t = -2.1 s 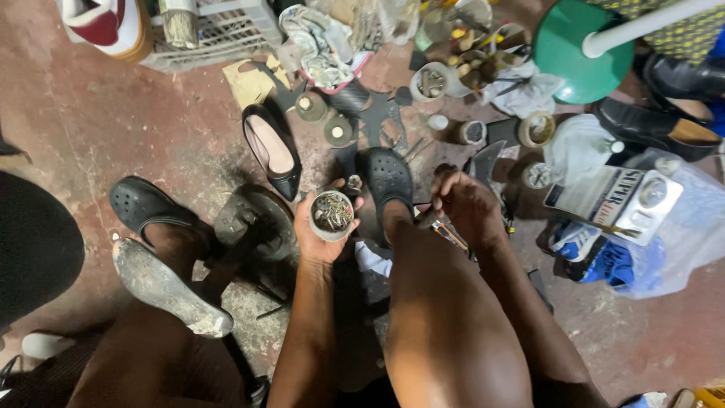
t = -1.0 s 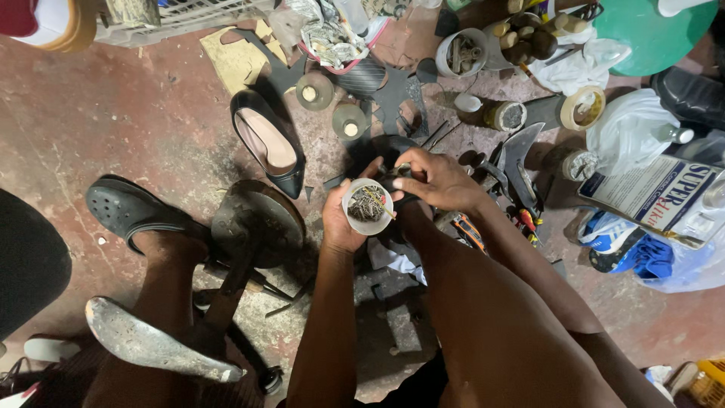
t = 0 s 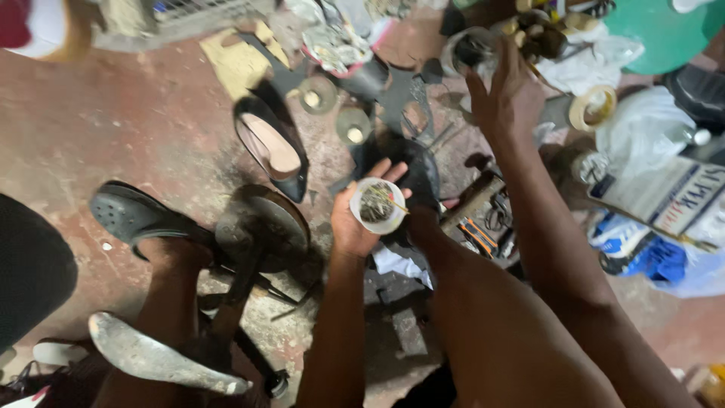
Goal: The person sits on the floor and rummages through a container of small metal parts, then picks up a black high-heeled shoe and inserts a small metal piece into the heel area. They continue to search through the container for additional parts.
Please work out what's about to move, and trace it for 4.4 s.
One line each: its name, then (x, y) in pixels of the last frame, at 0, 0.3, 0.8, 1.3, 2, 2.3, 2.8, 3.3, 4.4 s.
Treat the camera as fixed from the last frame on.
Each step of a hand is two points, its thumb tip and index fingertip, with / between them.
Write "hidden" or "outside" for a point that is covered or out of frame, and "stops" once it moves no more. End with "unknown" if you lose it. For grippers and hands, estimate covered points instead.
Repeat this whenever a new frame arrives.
small plastic cup of nails: (378, 205) (384, 200) (405, 201) (454, 124) (463, 95) (467, 95) (458, 283) stops
black high-heeled shoe: hidden hidden hidden (353, 244) (356, 234) (355, 232) (357, 244) (294, 327) outside
left hand: (351, 181)/(388, 161) (363, 179)/(393, 162) (383, 180)/(405, 176) (349, 194)/(350, 194) (359, 241)/(341, 195) (365, 233)/(349, 191) (352, 220)/(344, 195) (239, 289)/(258, 263) outside
right hand: (467, 72)/(505, 40) (414, 181)/(410, 169) (426, 197)/(415, 176) (466, 130)/(474, 108) (463, 112)/(476, 91) (460, 111)/(484, 90) (453, 181)/(458, 162) (594, 346)/(567, 300) outside

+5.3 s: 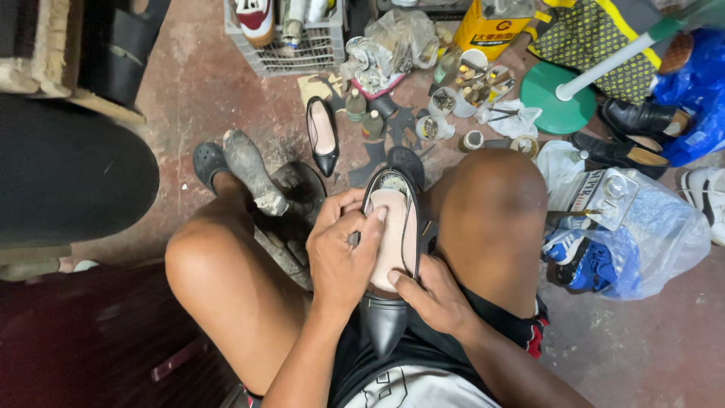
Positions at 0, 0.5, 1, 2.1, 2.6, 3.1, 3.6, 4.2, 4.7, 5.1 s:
black high-heeled shoe: (389, 258) (380, 269) (379, 268) (364, 287) (362, 298) (381, 309) (400, 308) stops
left hand: (381, 218)/(376, 221) (372, 225)/(363, 200) (373, 233)/(345, 226) (377, 257)/(371, 206) (375, 255)/(373, 208) (392, 261)/(386, 215) (419, 259)/(410, 213) (418, 262)/(409, 213) (422, 266)/(413, 215) (422, 267)/(413, 213)
right hand: (398, 277)/(385, 261) (393, 285)/(380, 268) (397, 288)/(382, 270) (468, 232)/(457, 227) (441, 246)/(442, 232) (420, 231)/(418, 221) (436, 218)/(437, 212) (433, 228)/(436, 216) (444, 231)/(441, 220) (449, 234)/(438, 222)

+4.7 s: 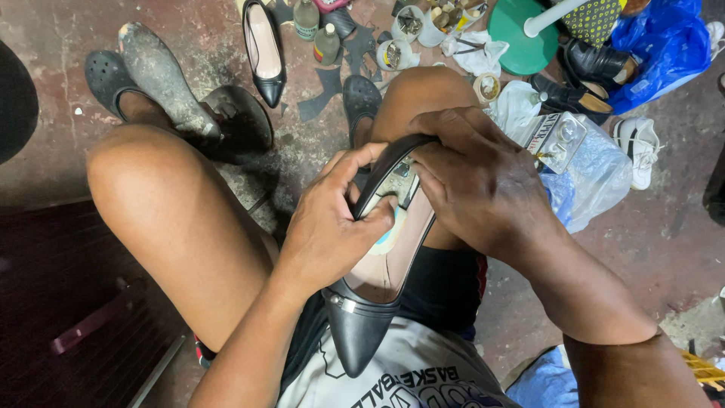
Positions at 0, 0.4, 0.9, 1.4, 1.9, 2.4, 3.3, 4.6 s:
black high-heeled shoe: (377, 254) (376, 255) (373, 255) (372, 254) (374, 253) (373, 253) (346, 258) (344, 248)
left hand: (392, 209)/(381, 151) (392, 211)/(382, 148) (390, 211)/(383, 150) (387, 212)/(381, 149) (388, 210)/(381, 148) (388, 211)/(379, 148) (348, 210)/(357, 153) (346, 205)/(354, 153)
right hand: (419, 166)/(417, 153) (423, 171)/(413, 156) (415, 167)/(410, 154) (409, 167)/(411, 160) (415, 168)/(405, 157) (416, 169)/(403, 154) (441, 162)/(447, 131) (453, 139)/(453, 134)

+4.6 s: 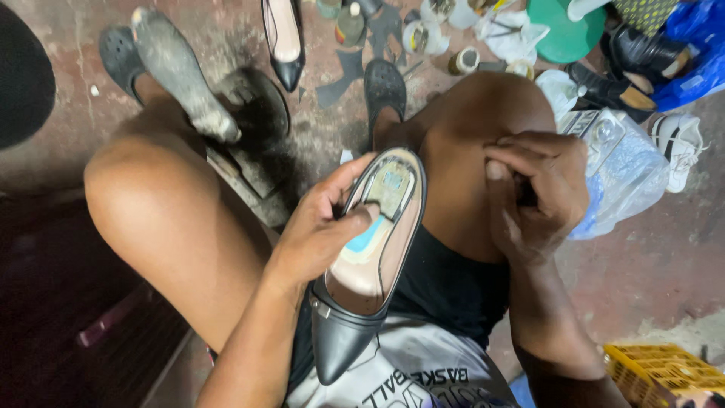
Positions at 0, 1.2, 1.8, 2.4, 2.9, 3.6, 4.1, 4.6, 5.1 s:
small plastic cup of nails: (417, 36) (417, 36) (417, 36) (417, 36) (429, 53) (422, 6) (418, 23) stops
translucent plastic cup of mixed metal parts: (436, 9) (436, 9) (436, 9) (436, 9) (436, 9) (436, 9) (450, 46) (447, 28) outside
black high-heeled shoe: (366, 261) (336, 220) (309, 217) (327, 166) (327, 175) (325, 168) (329, 165) (334, 178) (334, 178)
bunch of flat metal hardware pieces: hidden hidden hidden hidden hidden hidden hidden (434, 52) (377, 29)
left hand: (370, 217)/(382, 163) (351, 177)/(348, 143) (325, 184)/(320, 142) (346, 123)/(337, 98) (350, 123)/(334, 114) (338, 146)/(328, 122) (338, 135)/(323, 118) (358, 94)/(347, 82) outside
right hand: (489, 158)/(490, 154) (465, 187)/(473, 169) (489, 113)/(470, 123) (425, 101)/(415, 112) (421, 92)/(414, 95) (415, 36)/(398, 49) (437, 71)/(420, 73) (431, 70)/(417, 78) (427, 35)/(429, 79)

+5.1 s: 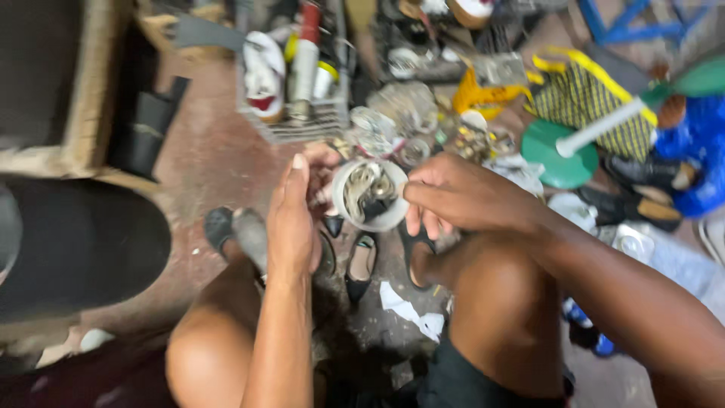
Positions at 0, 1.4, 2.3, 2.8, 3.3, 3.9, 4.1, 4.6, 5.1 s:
translucent plastic cup of mixed metal parts: (370, 194) (307, 291) (298, 324) (306, 314) (301, 311) (314, 296) (310, 296) (309, 308) (296, 297)
bunch of flat metal hardware pieces: (369, 190) (309, 282) (352, 208) (331, 226) (324, 226) (322, 220) (322, 218) (317, 219) (308, 218)
bunch of metal keys: hidden hidden (335, 292) (330, 300) (325, 295) (317, 309) (316, 299) (348, 208) (348, 215)
left hand: (297, 156)/(328, 146) (285, 234)/(324, 225) (270, 265)/(327, 207) (280, 264)/(319, 198) (271, 257)/(318, 204) (292, 243)/(324, 214) (282, 250)/(320, 200) (277, 252)/(307, 204) (269, 248)/(298, 206)
right hand: (410, 193)/(417, 222) (347, 304)/(301, 283) (361, 227)/(328, 192) (355, 240)/(325, 215) (345, 245)/(311, 216) (329, 314)/(316, 296) (347, 310)/(332, 299) (352, 210)/(358, 185) (348, 231)/(351, 202)

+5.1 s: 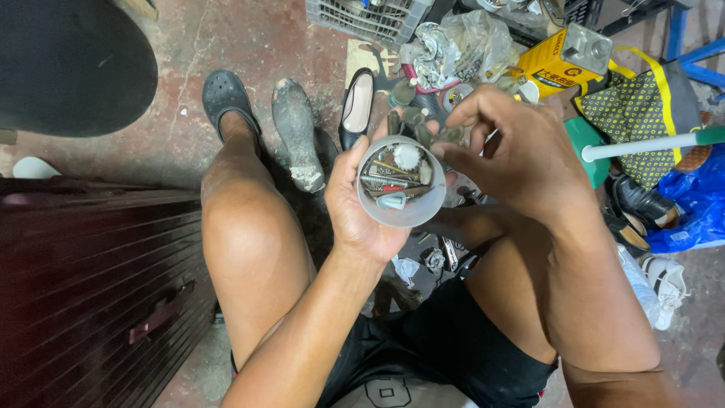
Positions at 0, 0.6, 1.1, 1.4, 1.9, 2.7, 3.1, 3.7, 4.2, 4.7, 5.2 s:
bunch of flat metal hardware pieces: (410, 125) (398, 125) (377, 124) (382, 125) (384, 125) (380, 125) (375, 124) (380, 128) stops
left hand: (358, 139)/(402, 110) (352, 142)/(386, 111) (345, 145)/(375, 116) (347, 146)/(382, 112) (354, 149)/(383, 112) (348, 148)/(378, 112) (343, 149)/(374, 113) (344, 153)/(377, 117) (351, 156)/(378, 117) (350, 155)/(377, 114) (352, 155)/(383, 119)
right hand: (442, 154)/(459, 125) (466, 141)/(458, 107) (421, 199)/(407, 184) (422, 201)/(415, 187) (413, 198)/(394, 170) (425, 195)/(414, 170) (432, 200)/(416, 179) (445, 202)/(417, 173) (441, 193)/(419, 162) (435, 199)/(416, 179) (425, 200)/(405, 165)

